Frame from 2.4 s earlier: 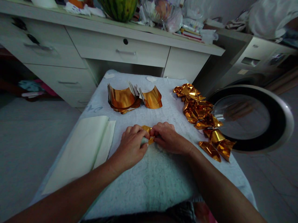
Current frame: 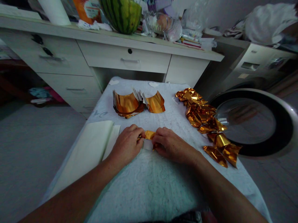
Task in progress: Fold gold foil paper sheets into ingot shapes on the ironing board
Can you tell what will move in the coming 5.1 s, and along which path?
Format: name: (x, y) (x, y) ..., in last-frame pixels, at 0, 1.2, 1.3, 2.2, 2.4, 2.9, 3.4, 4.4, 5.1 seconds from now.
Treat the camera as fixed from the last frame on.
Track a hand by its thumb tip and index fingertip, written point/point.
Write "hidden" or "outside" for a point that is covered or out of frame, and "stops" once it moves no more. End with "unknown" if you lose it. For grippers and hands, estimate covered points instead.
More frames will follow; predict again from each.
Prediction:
left hand: (141, 138)/(144, 138) (146, 144)/(149, 138) (142, 142)/(145, 135) (144, 140)/(144, 143) (144, 140)/(143, 144) (146, 141)/(144, 145) (146, 141)/(143, 146) (144, 138)/(144, 136) (141, 138)/(142, 140)
right hand: (157, 147)/(155, 148) (161, 139)/(160, 142) (162, 138)/(160, 141) (160, 138)/(159, 140) (159, 138)/(159, 141) (158, 142)/(160, 142) (157, 140)/(158, 141) (157, 135)/(158, 137) (157, 135)/(160, 137)

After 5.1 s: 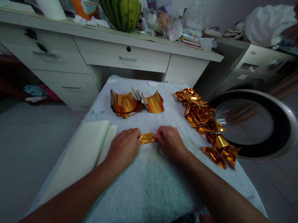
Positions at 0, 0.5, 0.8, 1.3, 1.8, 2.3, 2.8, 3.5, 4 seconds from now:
left hand: (139, 138)/(140, 140) (142, 139)/(144, 142) (143, 140)/(143, 142) (137, 140)/(144, 143) (137, 140)/(146, 142) (137, 139)/(145, 141) (135, 142)/(146, 141) (139, 146)/(145, 142) (141, 145)/(143, 142)
right hand: (155, 135)/(158, 137) (152, 138)/(152, 139) (147, 139)/(151, 139) (148, 140)/(151, 138) (159, 138)/(159, 133) (161, 138)/(160, 134) (162, 138)/(161, 135) (166, 137)/(161, 134) (159, 139)/(156, 137)

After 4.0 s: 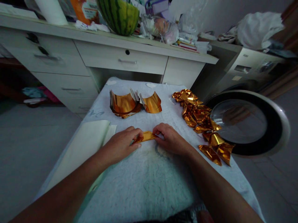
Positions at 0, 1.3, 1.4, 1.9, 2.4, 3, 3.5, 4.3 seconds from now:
left hand: (139, 144)/(142, 141) (141, 133)/(142, 133) (141, 132)/(143, 131) (139, 132)/(144, 130) (139, 131)/(144, 130) (139, 133)/(143, 130) (140, 135)/(146, 133) (140, 132)/(145, 130)
right hand: (157, 138)/(154, 136) (155, 132)/(153, 131) (157, 133)/(152, 131) (156, 131)/(154, 132) (155, 131)/(151, 132) (156, 131)/(152, 131) (156, 131)/(153, 129) (154, 134)/(150, 131)

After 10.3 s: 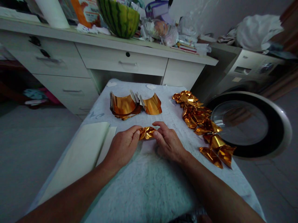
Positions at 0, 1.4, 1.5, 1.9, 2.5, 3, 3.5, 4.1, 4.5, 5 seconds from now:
folded gold foil piece: (147, 133) (209, 108) stops
gold foil sheet with white back: (152, 105) (152, 105) (152, 105) (152, 105) (152, 104) (154, 104) (158, 104) (161, 122) (151, 138) (150, 135)
left hand: (140, 131)/(145, 131) (143, 131)/(143, 124) (143, 132)/(143, 125) (144, 136)/(146, 133) (143, 138)/(147, 137) (143, 138)/(147, 138) (143, 139)/(146, 138) (135, 126)/(136, 124) (134, 125)/(136, 122) (134, 129)/(137, 129)
right hand: (154, 132)/(151, 126) (192, 112)/(201, 105) (190, 113)/(201, 104) (171, 120)/(170, 116) (160, 106)/(163, 104) (165, 103)/(164, 106) (172, 104)/(171, 102) (173, 116)/(173, 117) (162, 123)/(161, 124) (162, 125)/(160, 119)

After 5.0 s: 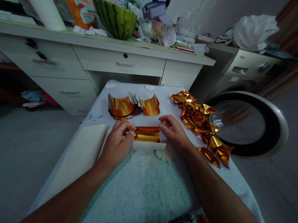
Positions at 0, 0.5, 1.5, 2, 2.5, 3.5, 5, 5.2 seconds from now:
left hand: (132, 131)/(135, 131) (139, 140)/(143, 129) (138, 142)/(130, 115) (142, 142)/(146, 136) (139, 137)/(141, 135) (147, 150)/(146, 149) (140, 137)/(138, 130) (140, 134)/(139, 132)
right hand: (160, 126)/(159, 120) (155, 139)/(155, 141) (159, 125)/(160, 125) (162, 123)/(163, 123) (163, 123)/(162, 122) (158, 140)/(160, 143) (155, 132)/(158, 135) (155, 129)/(160, 135)

